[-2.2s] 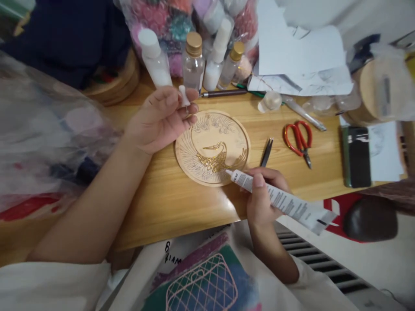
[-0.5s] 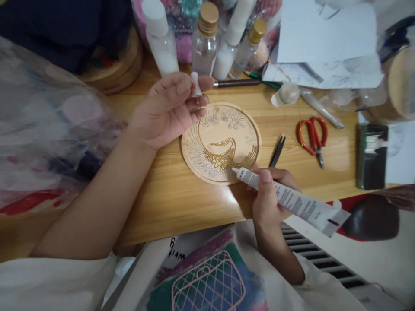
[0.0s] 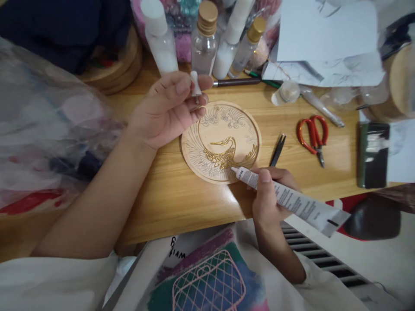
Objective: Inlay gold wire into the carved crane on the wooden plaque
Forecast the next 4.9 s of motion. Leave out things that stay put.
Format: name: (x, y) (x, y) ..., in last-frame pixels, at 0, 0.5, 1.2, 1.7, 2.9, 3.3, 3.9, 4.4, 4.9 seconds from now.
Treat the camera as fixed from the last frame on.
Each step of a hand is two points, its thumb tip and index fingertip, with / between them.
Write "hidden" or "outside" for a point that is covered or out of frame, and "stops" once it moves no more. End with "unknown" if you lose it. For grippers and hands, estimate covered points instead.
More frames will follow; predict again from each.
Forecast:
white glue tube: (290, 200) (290, 200) (289, 200) (291, 199) hidden hidden hidden (379, 175) (337, 169)
small white glue cap: (195, 84) (195, 84) (195, 84) (195, 84) hidden hidden hidden outside (342, 131)
left hand: (197, 83)/(184, 88) (188, 84)/(188, 87) (197, 82)/(184, 87) (192, 84)/(186, 88) unknown

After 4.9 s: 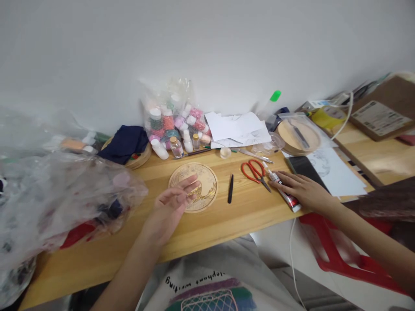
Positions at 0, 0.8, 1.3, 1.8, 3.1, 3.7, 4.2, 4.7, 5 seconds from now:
white glue tube: (285, 192) (270, 185) stops
black tweezers: (231, 188) (231, 192) (243, 179) (228, 197) (231, 201) (230, 200) (226, 198) (211, 203) (205, 205)
left hand: (187, 194)/(184, 197) (185, 200)/(182, 200) (183, 197)/(182, 197) (198, 199)/(198, 198) (206, 204)/(207, 205) (206, 204)/(209, 207) (179, 204)/(166, 188) (172, 199)/(174, 184) (181, 223)/(184, 208)
right hand: (289, 188)/(268, 183) (235, 185)/(237, 190) (229, 181)/(230, 176) (226, 203)/(222, 191) (227, 208)/(223, 200) (225, 207)/(223, 201) (218, 202)/(216, 200) (205, 207)/(199, 205) (200, 210)/(192, 210)

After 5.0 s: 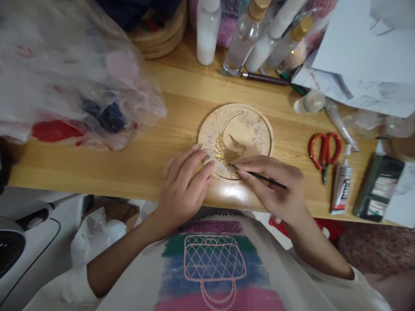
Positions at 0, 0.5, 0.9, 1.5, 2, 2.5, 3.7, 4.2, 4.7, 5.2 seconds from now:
black tweezers: (258, 176) (253, 177) (253, 176) (252, 177) (253, 177) (255, 177) (281, 195) (274, 194) stops
round wooden crane plaque: (235, 142) (234, 141) (234, 141) (234, 141) (234, 141) (234, 141) (234, 152) stops
left hand: (205, 177)/(218, 163) (207, 176)/(216, 167) (205, 175)/(212, 165) (205, 175)/(212, 165) (205, 175)/(212, 167) (205, 176)/(214, 167) (238, 198)/(244, 186) (237, 187)/(243, 175) (235, 183)/(242, 173) (234, 182)/(242, 173)
right hand: (242, 176)/(234, 173) (239, 176)/(228, 174) (240, 176)/(231, 174) (238, 175)/(227, 174) (238, 175)/(230, 174) (240, 176)/(232, 172) (263, 183)/(269, 180) (256, 184)/(261, 180) stops

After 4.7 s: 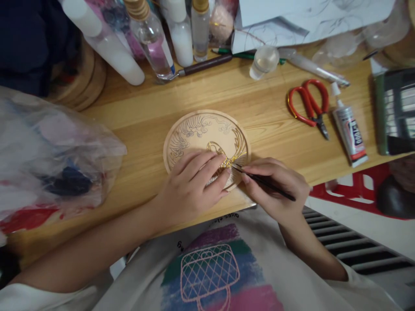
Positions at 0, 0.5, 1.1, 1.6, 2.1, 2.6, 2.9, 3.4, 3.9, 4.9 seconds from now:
black tweezers: (264, 181) (264, 182) (266, 183) (276, 169) (268, 150) (266, 145) (260, 171) (254, 172) stops
round wooden crane plaque: (206, 154) (206, 154) (206, 154) (206, 153) (204, 165) (203, 176) stops
left hand: (225, 185)/(227, 172) (224, 184)/(227, 172) (222, 184)/(227, 171) (213, 187)/(224, 156) unknown
right hand: (244, 180)/(243, 174) (244, 180)/(242, 173) (244, 180)/(244, 174) (255, 163)/(260, 155) (245, 144)/(247, 138) (238, 144)/(240, 136) (238, 168)/(238, 159) (236, 170)/(232, 164) stops

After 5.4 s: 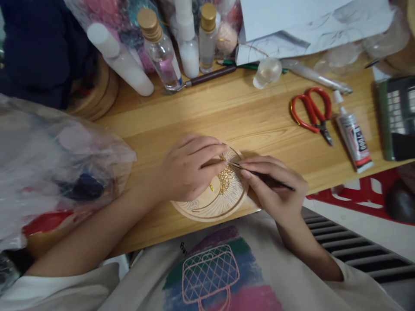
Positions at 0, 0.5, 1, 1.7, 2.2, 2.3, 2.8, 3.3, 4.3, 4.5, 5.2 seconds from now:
black tweezers: (263, 176) (277, 171) (276, 171) (274, 171) (275, 170) (275, 170) (275, 170) (275, 171) (276, 170) (274, 170) (280, 175)
left hand: (216, 171)/(226, 165) (215, 171)/(226, 167) (214, 170)/(227, 165) (220, 171)/(227, 166) (218, 170)/(227, 166) (217, 170)/(227, 166) (215, 169)/(228, 164) (219, 170)/(227, 166) (223, 208)/(208, 170) (217, 207)/(196, 175) (225, 227)/(196, 181)
right hand: (243, 175)/(240, 169) (254, 163)/(254, 160) (253, 164)/(254, 159) (252, 164)/(253, 159) (251, 164)/(253, 159) (252, 164)/(253, 159) (251, 164)/(253, 158) (250, 164)/(253, 159) (258, 163)/(258, 155) (257, 166)/(257, 157) (259, 170)/(259, 164)

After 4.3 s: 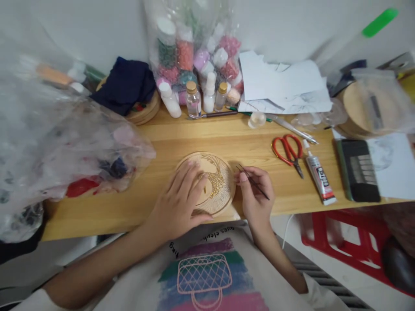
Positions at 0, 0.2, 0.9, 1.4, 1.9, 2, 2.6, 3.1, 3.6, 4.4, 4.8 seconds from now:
black tweezers: (254, 182) (252, 182) (255, 186) (259, 178) (236, 114) (231, 122) stops
round wooden crane plaque: (204, 184) (203, 184) (206, 186) (202, 158) stops
left hand: (211, 209)/(206, 174) (206, 207)/(196, 175) (209, 224)/(196, 179) (212, 183)/(192, 152) (210, 184)/(215, 158) (208, 180)/(214, 158) (203, 177)/(209, 169) (206, 179)/(211, 167) (207, 187)/(216, 168) stops
right hand: (242, 176)/(243, 170) (240, 177)/(242, 172) (241, 180)/(242, 176) (242, 171)/(245, 169) (222, 113)/(225, 115) (218, 118)/(220, 121) (218, 124)/(220, 126) stops

